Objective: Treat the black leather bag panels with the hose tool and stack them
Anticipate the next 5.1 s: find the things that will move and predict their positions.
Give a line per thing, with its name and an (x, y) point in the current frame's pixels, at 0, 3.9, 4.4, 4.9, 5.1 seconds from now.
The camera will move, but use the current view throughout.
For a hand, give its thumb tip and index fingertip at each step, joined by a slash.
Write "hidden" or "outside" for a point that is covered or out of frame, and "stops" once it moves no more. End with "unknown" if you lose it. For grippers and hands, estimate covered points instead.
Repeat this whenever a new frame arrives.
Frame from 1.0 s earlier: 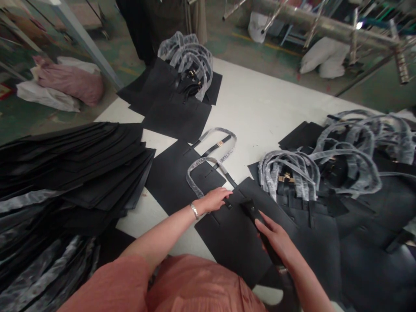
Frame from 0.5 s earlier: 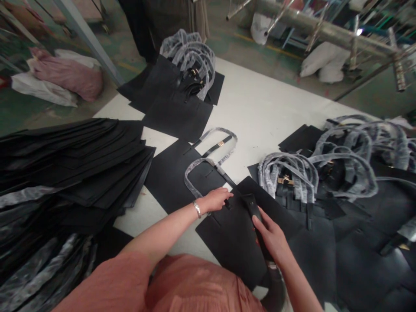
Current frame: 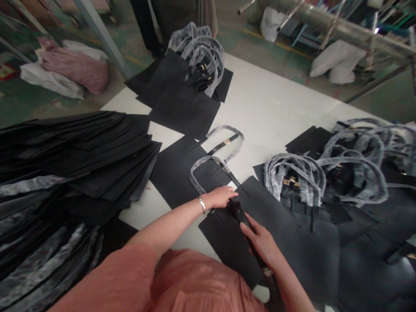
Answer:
black hose tool: (242, 220) hidden hidden (285, 245) (266, 230)
small bunch of black bag panels: (185, 101) (189, 87) (229, 33) (210, 198) (205, 213)
black bag panel with wrapped handle: (234, 234) (191, 179) (191, 179) hidden hidden
left hand: (229, 199)/(239, 197) (179, 89)/(178, 90) (226, 9)/(227, 10) (188, 203)/(189, 217) (188, 234)/(182, 253)

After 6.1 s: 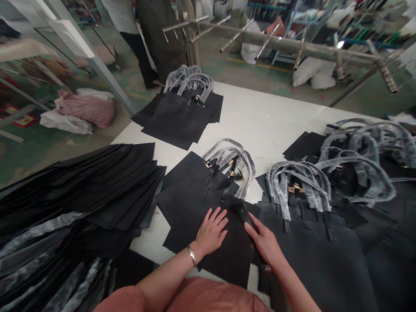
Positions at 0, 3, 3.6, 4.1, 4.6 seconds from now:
black hose tool: (246, 221) hidden (302, 279) (369, 311) (346, 257)
small bunch of black bag panels: (211, 236) (170, 120) stops
stack of black bag panels with wrapped handles: (315, 260) (315, 260) (315, 260) (311, 279) (311, 280)
left hand: (228, 231)/(231, 221) (186, 151)/(179, 142) (255, 226)/(265, 220) (297, 290)/(311, 283) (286, 292)/(303, 287)

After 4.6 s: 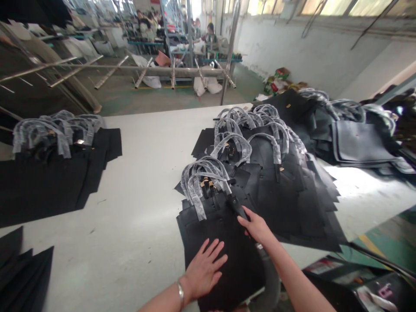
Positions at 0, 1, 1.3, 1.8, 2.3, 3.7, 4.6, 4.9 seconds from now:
black hose tool: (239, 211) (257, 209) (245, 194) (248, 198) (240, 199) (252, 217) (274, 239) (275, 274)
stack of black bag panels with wrapped handles: (221, 251) (224, 231) (224, 231) (224, 231) (224, 231) (224, 231) (224, 231) (218, 254)
left hand: (220, 276)/(229, 258) (232, 216)/(230, 200) (232, 215)/(229, 199) (230, 219)/(229, 202) (222, 226)/(223, 210) (221, 229)/(221, 213) (219, 222)/(216, 208) (220, 215)/(220, 205)
right hand: (240, 216)/(241, 207) (254, 210)/(252, 204) (245, 198)/(243, 192) (246, 200)/(241, 195) (239, 203)/(235, 199) (253, 221)/(250, 212) (278, 252)/(275, 237) (278, 287)/(273, 268)

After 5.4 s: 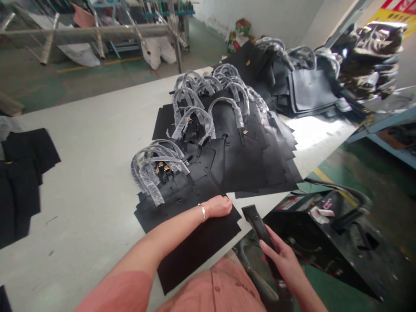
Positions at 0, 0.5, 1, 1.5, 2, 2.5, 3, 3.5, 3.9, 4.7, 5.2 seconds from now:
black hose tool: (259, 226) (258, 229) (239, 216) (260, 217) (266, 253) (264, 256) (263, 258) (262, 257) (266, 259) (249, 253) (248, 253)
left hand: (228, 206)/(225, 208) (226, 193)/(229, 193) (218, 206)/(224, 202) (224, 211)/(222, 204) (237, 234)/(233, 232) (238, 227)/(234, 227) (239, 235)/(234, 233) (235, 242)/(231, 242) (239, 240)/(236, 240) (226, 222)/(232, 219) (227, 219)/(233, 217)
right hand: (260, 241)/(261, 225) (258, 241)/(259, 225) (242, 227)/(240, 213) (258, 228)/(259, 213) (267, 268)/(268, 249) (265, 272)/(266, 251) (265, 276)/(266, 254) (265, 277)/(265, 255) (268, 278)/(269, 256) (250, 267)/(246, 246) (251, 265)/(248, 246)

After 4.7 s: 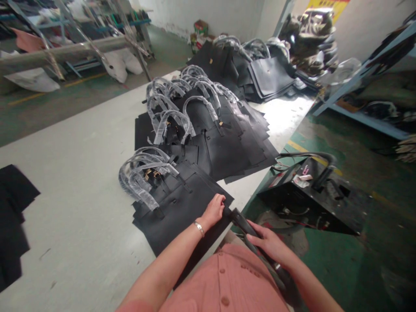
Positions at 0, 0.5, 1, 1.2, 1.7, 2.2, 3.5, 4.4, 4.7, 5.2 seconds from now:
black hose tool: (244, 224) (244, 225) (246, 212) (242, 205) (247, 210) (244, 209) (232, 190) (246, 200) (238, 202) (237, 186)
left hand: (222, 206)/(226, 202) (222, 203)/(227, 200) (221, 202)/(219, 188) (220, 204)/(218, 192) (220, 203)/(219, 189) (219, 204)/(219, 189) (214, 196)/(208, 199) (214, 185)/(217, 187) (212, 190)/(215, 192) (217, 199)/(219, 197)
right hand: (247, 235)/(242, 220) (247, 233)/(244, 219) (248, 220)/(246, 208) (242, 210)/(240, 201) (249, 217)/(248, 206) (245, 218)/(245, 206) (232, 195)/(233, 186) (247, 208)/(248, 199) (240, 210)/(239, 199) (235, 193)/(237, 184)

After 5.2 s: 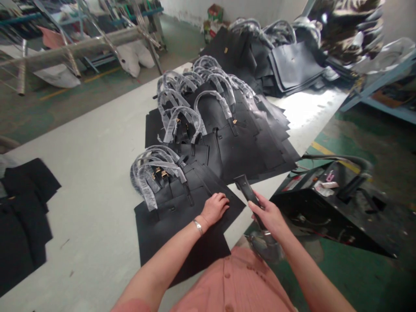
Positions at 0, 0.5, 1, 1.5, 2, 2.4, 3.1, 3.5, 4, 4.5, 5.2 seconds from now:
black hose tool: (250, 194) (259, 215) (258, 214) (260, 217) (251, 218) (239, 209) (244, 201) (240, 200) (210, 181) (206, 200) (183, 206)
stack of black bag panels with wrapped handles: (184, 230) (184, 231) (184, 231) (182, 230) (179, 231) (178, 231) (175, 236) (174, 237) (175, 240) (189, 231) (189, 233)
left hand: (228, 205)/(229, 203) (221, 201)/(229, 197) (233, 203)/(231, 205) (234, 201)/(231, 202) (226, 208)/(228, 203) (217, 209)/(220, 202) (217, 209)/(220, 203) (218, 210)/(220, 203) (200, 222)/(200, 210) (208, 224)/(202, 211) (201, 240)/(197, 225)
right hand: (249, 202)/(250, 191) (262, 225)/(261, 213) (261, 225)/(261, 213) (263, 229)/(263, 215) (255, 230)/(252, 215) (246, 222)/(242, 212) (246, 208)/(246, 198) (241, 211)/(243, 200) (208, 187)/(210, 180) (206, 204)/(207, 196) (184, 216)/(189, 200)

